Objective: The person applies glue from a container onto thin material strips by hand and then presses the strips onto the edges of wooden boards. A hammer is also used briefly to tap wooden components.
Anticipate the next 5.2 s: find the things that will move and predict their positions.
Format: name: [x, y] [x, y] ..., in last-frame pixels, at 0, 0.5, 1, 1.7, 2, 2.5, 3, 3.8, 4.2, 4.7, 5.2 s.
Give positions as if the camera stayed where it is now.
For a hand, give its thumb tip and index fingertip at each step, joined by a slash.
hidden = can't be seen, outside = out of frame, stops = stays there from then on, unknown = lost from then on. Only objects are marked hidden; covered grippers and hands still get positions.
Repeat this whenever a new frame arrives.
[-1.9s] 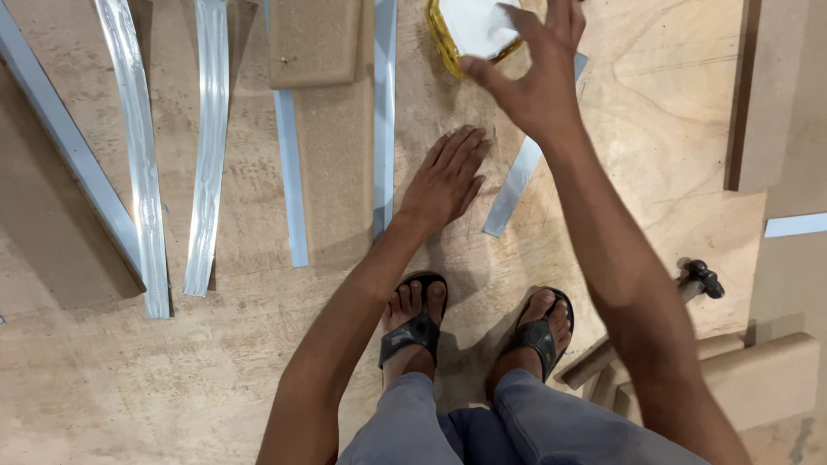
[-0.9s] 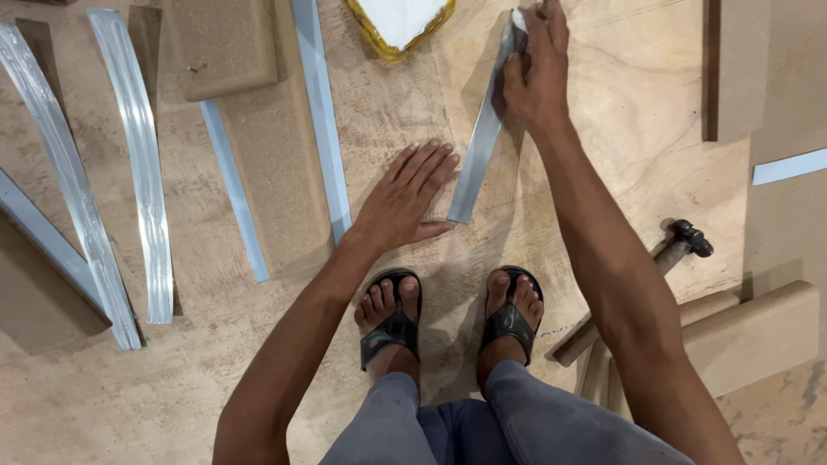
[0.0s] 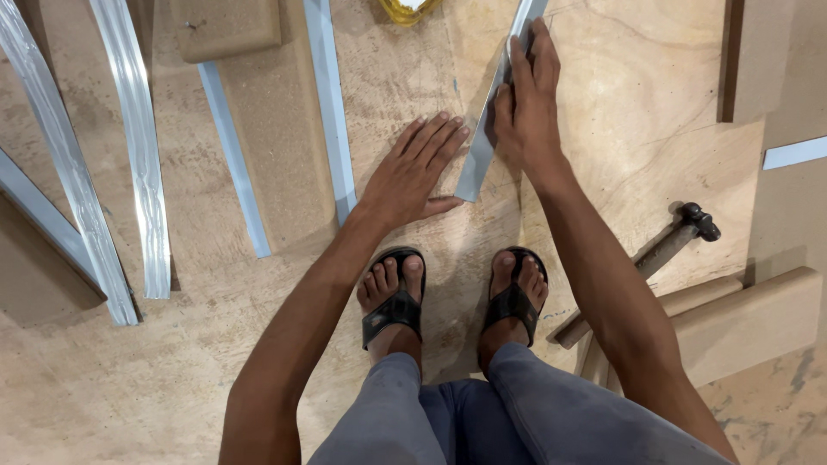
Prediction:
left hand: [463, 208]/[463, 128] [463, 212]/[461, 131] [466, 212]/[461, 131] [471, 183]/[468, 106] [471, 182]/[463, 104] [475, 184]/[472, 116] [479, 185]/[476, 104] [478, 184]/[474, 105] [479, 185]/[472, 106] [483, 185]/[475, 102] [488, 176]/[478, 106]
right hand: [511, 88]/[512, 40] [485, 145]/[494, 96] [473, 192]/[481, 145] [409, 54]/outside [405, 54]/outside [456, 102]/[439, 53] [580, 17]/outside [524, 101]/[538, 41] [505, 155]/[519, 93] [509, 174]/[519, 124] [379, 71]/outside

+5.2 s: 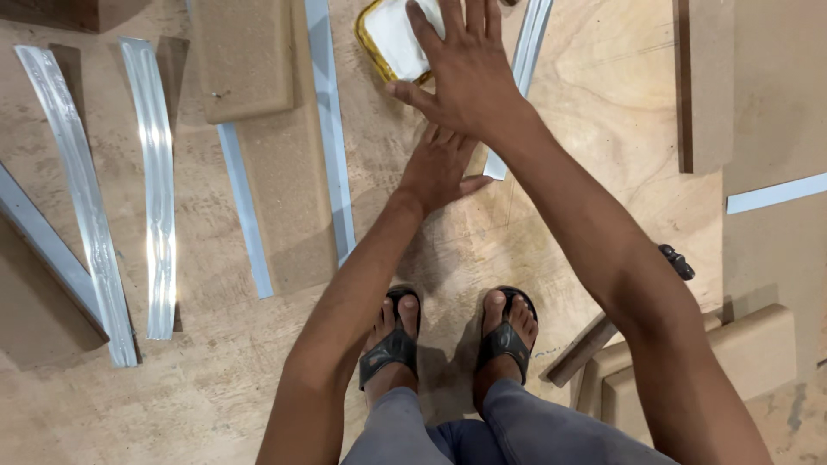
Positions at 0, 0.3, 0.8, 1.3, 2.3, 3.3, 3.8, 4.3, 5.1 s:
short silver-grey laminate strip: [523, 67] [523, 67] [523, 67] [523, 67] [523, 67] [523, 67] [523, 67] [523, 67] [578, 90]
left hand: [492, 183]/[480, 120] [490, 181]/[472, 115] [479, 178]/[475, 123] [481, 164]/[477, 105] [481, 163]/[477, 105] [483, 166]/[483, 114] [482, 179]/[486, 142] [490, 188]/[485, 157] [488, 182]/[495, 156]
right hand: [393, 87]/[415, 9] [424, 74]/[446, 19] [444, 106]/[431, 65] [531, 141]/[525, 101] [514, 195]/[509, 152] [511, 192]/[520, 148] [522, 197]/[553, 149] [518, 193]/[551, 157] [518, 169]/[562, 140]

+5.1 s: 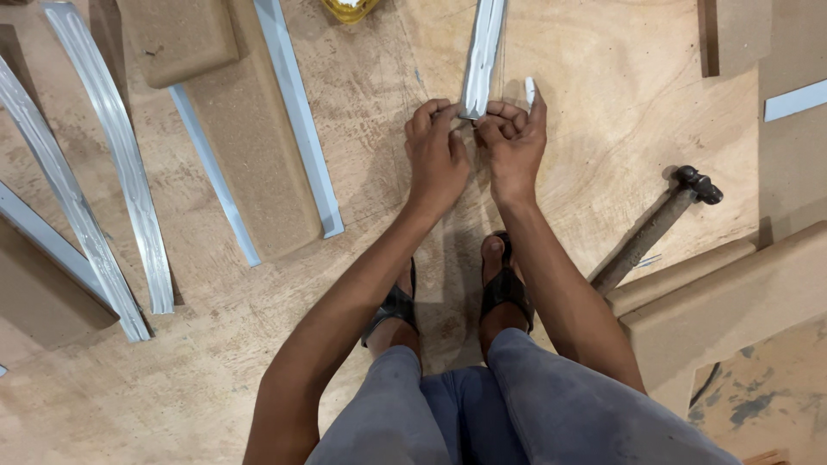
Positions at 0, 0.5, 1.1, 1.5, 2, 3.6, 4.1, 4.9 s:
short silver-grey laminate strip: [488, 23] [506, 8] [526, 11] [537, 18] [587, 18] outside stops
brown wooden block with a cut corner: hidden hidden hidden hidden hidden outside [543, 12] [509, 34]
left hand: [456, 139]/[460, 110] [434, 141]/[443, 109] [433, 142]/[443, 114] [438, 141]/[447, 113] [442, 141]/[449, 110] [457, 105]/[453, 80] [484, 32]/[486, 52] [474, 56]/[471, 68]
right hand: [485, 120]/[531, 80] [519, 113]/[573, 86] [520, 98]/[594, 69] [531, 105]/[604, 59] [602, 128]/[664, 95] outside [670, 25]/[645, 25] [567, 125]/[642, 73]

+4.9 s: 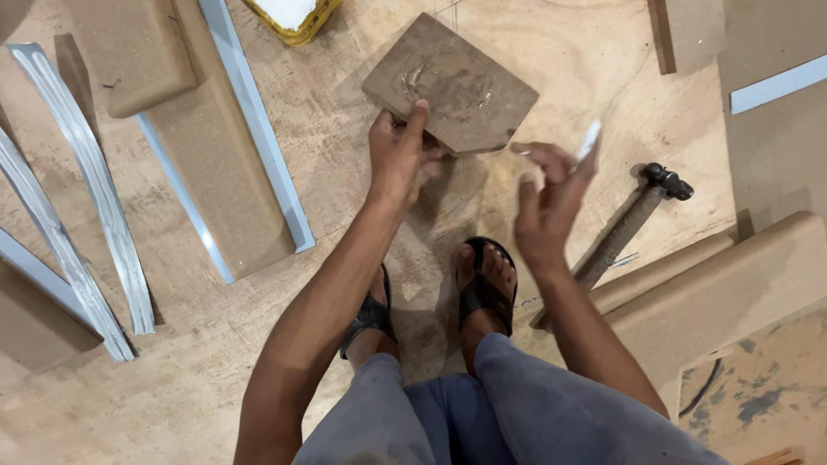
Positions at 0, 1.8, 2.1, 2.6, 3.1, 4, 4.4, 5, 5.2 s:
brown wooden block with a cut corner: [450, 87] [145, 39] [16, 51] [116, 16] stops
long light-blue laminate strip: [786, 83] [786, 83] [786, 83] [740, 83] [746, 98] [575, 45] [499, 41] outside outside
left hand: [423, 103]/[424, 111] outside [71, 23]/[50, 20] [378, 161]/[374, 126] [407, 167]/[415, 136] [501, 193]/[511, 163] [373, 96]/[380, 103] [399, 45]/[392, 18] [406, 39]/[396, 6]
right hand: [522, 168]/[589, 120] [488, 126]/[504, 61] [470, 92]/[499, 36] [687, 90]/[749, 88] [736, 109]/[788, 93] [514, 175]/[606, 136] [541, 113]/[611, 65] [534, 16]/outside [544, 10]/outside

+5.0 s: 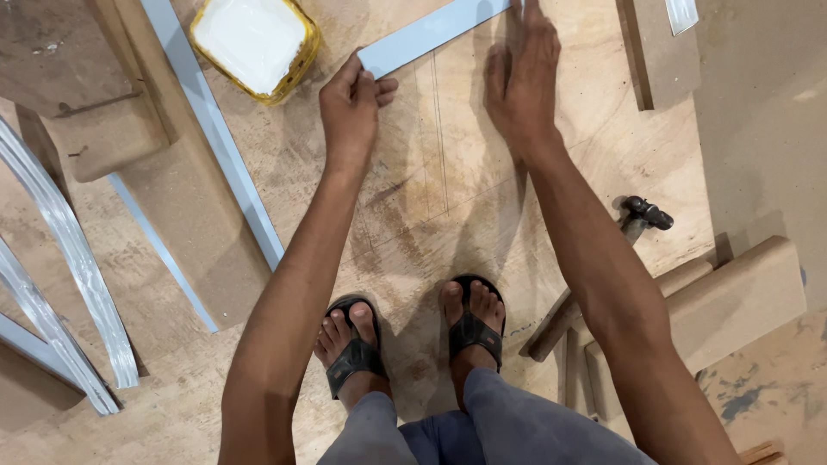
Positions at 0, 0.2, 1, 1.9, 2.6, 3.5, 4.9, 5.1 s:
long light-blue laminate strip: [463, 17] [464, 12] [446, 22] [448, 32] [442, 82] [423, 28] stops
left hand: [368, 76]/[361, 51] [376, 70]/[365, 39] [374, 82]/[366, 43] [391, 64]/[390, 70] [369, 158]/[355, 122] [405, 161]/[410, 158] [404, 161]/[416, 142] [406, 159]/[416, 140]
right hand: [498, 46]/outside [507, 40]/outside [517, 40]/[546, 2] [526, 41]/[561, 7] [552, 87]/[601, 54] unknown

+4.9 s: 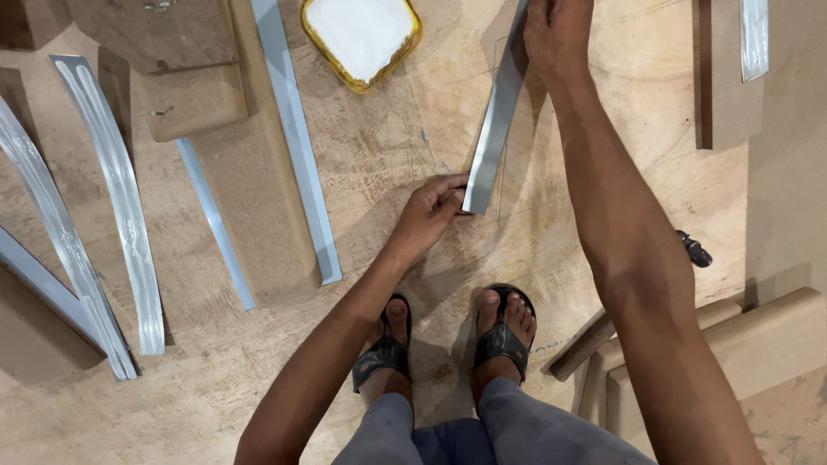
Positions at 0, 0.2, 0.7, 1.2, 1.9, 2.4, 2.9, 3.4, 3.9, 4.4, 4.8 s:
long light-blue laminate strip: [507, 81] [507, 79] [494, 96] [490, 100] [494, 103] [505, 73] [508, 83] [496, 92] [494, 117] [500, 106] [500, 78]
left hand: [460, 194]/[472, 176] [462, 193]/[471, 174] [462, 195]/[468, 176] [460, 196]/[467, 179] [458, 200]/[468, 179] [460, 194]/[467, 177] [447, 176]/[467, 175] [438, 176]/[468, 179] [434, 173]/[471, 178] [441, 163]/[475, 169] [442, 167]/[468, 170]
right hand: outside outside [513, 67]/[513, 21] [484, 139]/[489, 96] [481, 211]/[475, 176] unknown

